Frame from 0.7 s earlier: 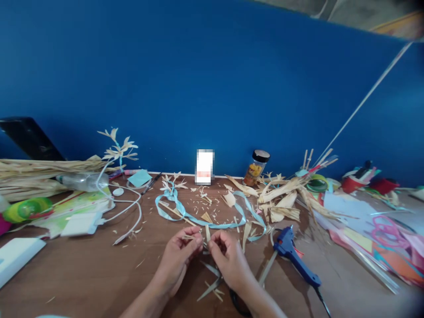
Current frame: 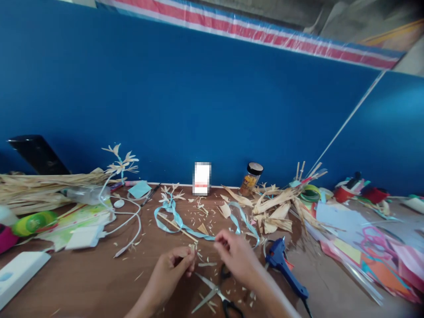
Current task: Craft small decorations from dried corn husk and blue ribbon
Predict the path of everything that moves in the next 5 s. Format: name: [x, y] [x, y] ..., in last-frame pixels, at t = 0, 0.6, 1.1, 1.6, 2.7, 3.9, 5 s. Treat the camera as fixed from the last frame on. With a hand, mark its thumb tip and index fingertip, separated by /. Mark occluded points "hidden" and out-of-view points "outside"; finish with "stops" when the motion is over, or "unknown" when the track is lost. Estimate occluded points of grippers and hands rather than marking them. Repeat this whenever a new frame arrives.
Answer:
narrow corn husk strip: [192, 251] [186, 257] [186, 256] [175, 252] stops
short thin corn husk strip: [183, 251] [181, 252] [176, 261] [169, 257] hidden [162, 253] [162, 253]
tan corn husk strip: hidden hidden [208, 231] [209, 229] [205, 242] [196, 277] [213, 211]
left hand: [196, 253]/[193, 271] [189, 259]/[183, 278] [192, 259]/[192, 259] [184, 256]/[181, 266] [169, 247]/[173, 241] [191, 261]/[195, 264] [199, 257]/[203, 249]
right hand: [219, 241]/[218, 242] [221, 207]/[219, 211] [208, 229]/[209, 234] [213, 233]/[210, 235] [205, 238]/[206, 241] [196, 271]/[197, 277] [219, 214]/[216, 215]

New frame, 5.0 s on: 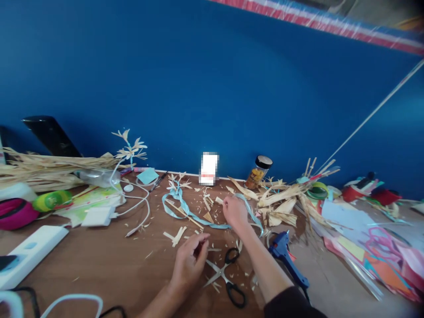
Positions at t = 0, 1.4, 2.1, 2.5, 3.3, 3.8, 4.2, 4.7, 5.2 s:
left hand: [205, 243]/[210, 236] [207, 264]/[206, 264] [209, 258]/[204, 262] [209, 259]/[199, 254] [209, 260]/[205, 258] [209, 261]/[206, 257] [205, 262]/[205, 257] [209, 263]/[206, 262] [210, 268]/[211, 264]
right hand: [225, 205]/[222, 206] [220, 259]/[218, 262] [218, 254]/[222, 257] [222, 251]/[230, 251] [228, 250]/[226, 246] [225, 254]/[226, 245] [225, 253]/[230, 245] [224, 254]/[229, 246] [223, 256]/[230, 248]

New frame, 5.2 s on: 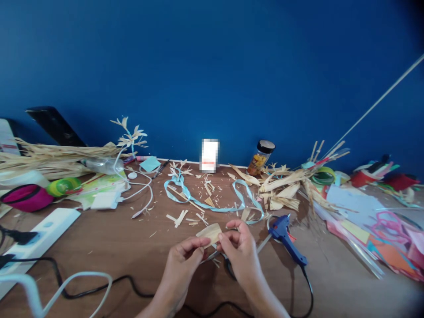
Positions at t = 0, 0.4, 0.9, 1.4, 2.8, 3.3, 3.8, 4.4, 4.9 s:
wide rectangular corn husk piece: [209, 234] [206, 238] [207, 248] [208, 257] [206, 263] [209, 261] [207, 243] [206, 252] [191, 241]
left hand: [208, 244]/[209, 241] [209, 242]/[199, 234] [210, 249]/[210, 250] [202, 257]/[205, 257] [215, 252]/[214, 248] [214, 250]/[214, 247] [214, 249]/[215, 252] [213, 262]/[210, 269] [202, 246]/[198, 256]
right hand: [221, 234]/[228, 227] [219, 236]/[225, 229] [212, 246]/[219, 232] [216, 249]/[216, 237] [218, 250]/[216, 258] [218, 247]/[216, 255] [217, 245]/[217, 250] [218, 251]/[219, 259] [242, 261]/[237, 261]

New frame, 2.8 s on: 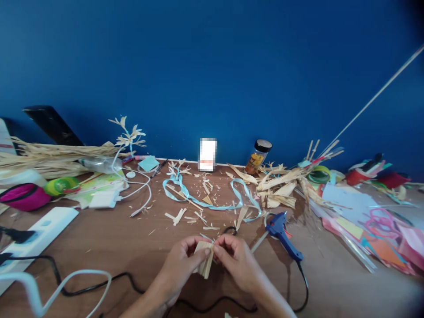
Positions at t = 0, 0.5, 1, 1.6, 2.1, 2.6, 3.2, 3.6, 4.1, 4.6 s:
black-handled scissors: [225, 233] [225, 233] [225, 233] [225, 233] [225, 233] [219, 246] [219, 243] [223, 241] [212, 248] [217, 242]
wide rectangular corn husk piece: [204, 259] [207, 256] [205, 240] [204, 249] [190, 238] [184, 237] [170, 229] [174, 228] [181, 226] [182, 223]
left hand: [212, 248]/[212, 245] [212, 246]/[212, 244] [212, 245]/[213, 248] [211, 258]/[208, 265] [200, 243]/[196, 253] [194, 242]/[192, 247] [180, 234]/[179, 237] [184, 233]/[183, 234] [188, 232]/[187, 230] [188, 229]/[188, 229]
right hand: [216, 246]/[214, 254] [216, 243]/[214, 251] [215, 241]/[215, 246] [216, 247]/[216, 255] [239, 257]/[235, 257] [233, 254]/[228, 252] [238, 251]/[232, 252] [227, 256]/[221, 242] [218, 259]/[210, 249] [231, 260]/[213, 251]

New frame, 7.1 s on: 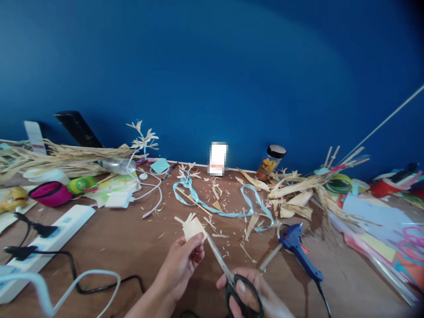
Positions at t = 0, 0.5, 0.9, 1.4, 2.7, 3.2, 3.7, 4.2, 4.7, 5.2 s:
black-handled scissors: [229, 276] [230, 276] [231, 276] [239, 253] [235, 226] [234, 218] stops
wide rectangular corn husk piece: [194, 231] [194, 231] [194, 231] [187, 234] hidden [210, 234] [220, 242] [218, 247] [226, 237] [228, 248]
slender pale corn husk sliver: hidden hidden hidden hidden hidden hidden hidden hidden [200, 222] [184, 214]
left hand: [204, 234]/[202, 237] [204, 235]/[202, 238] [203, 235]/[200, 237] [195, 240]/[192, 239] unknown
right hand: [239, 283]/[217, 288] [239, 280]/[217, 289] [239, 278]/[220, 289] [248, 267]/[246, 261] [240, 224]/[235, 222] [221, 234]/[221, 236] [226, 237]/[224, 240] [224, 237]/[223, 242] [234, 228]/[234, 232] [238, 236]/[234, 236]

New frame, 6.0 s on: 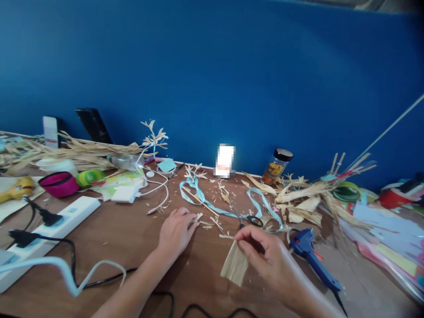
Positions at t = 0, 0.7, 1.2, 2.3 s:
wide rectangular corn husk piece: [236, 262] [213, 197] [236, 181] [236, 181]
left hand: [196, 220]/[198, 219] [196, 223]/[196, 228] [196, 224]/[196, 228] [194, 224]/[199, 223]
right hand: [242, 242]/[237, 246] [220, 189]/[215, 190] [227, 182]/[222, 183] [254, 189]/[250, 185]

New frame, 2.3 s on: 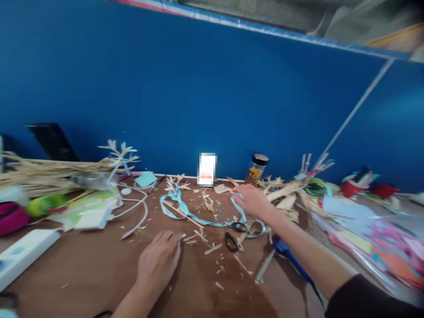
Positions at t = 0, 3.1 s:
right hand: [236, 196]/[233, 192] [272, 183]/[274, 181]

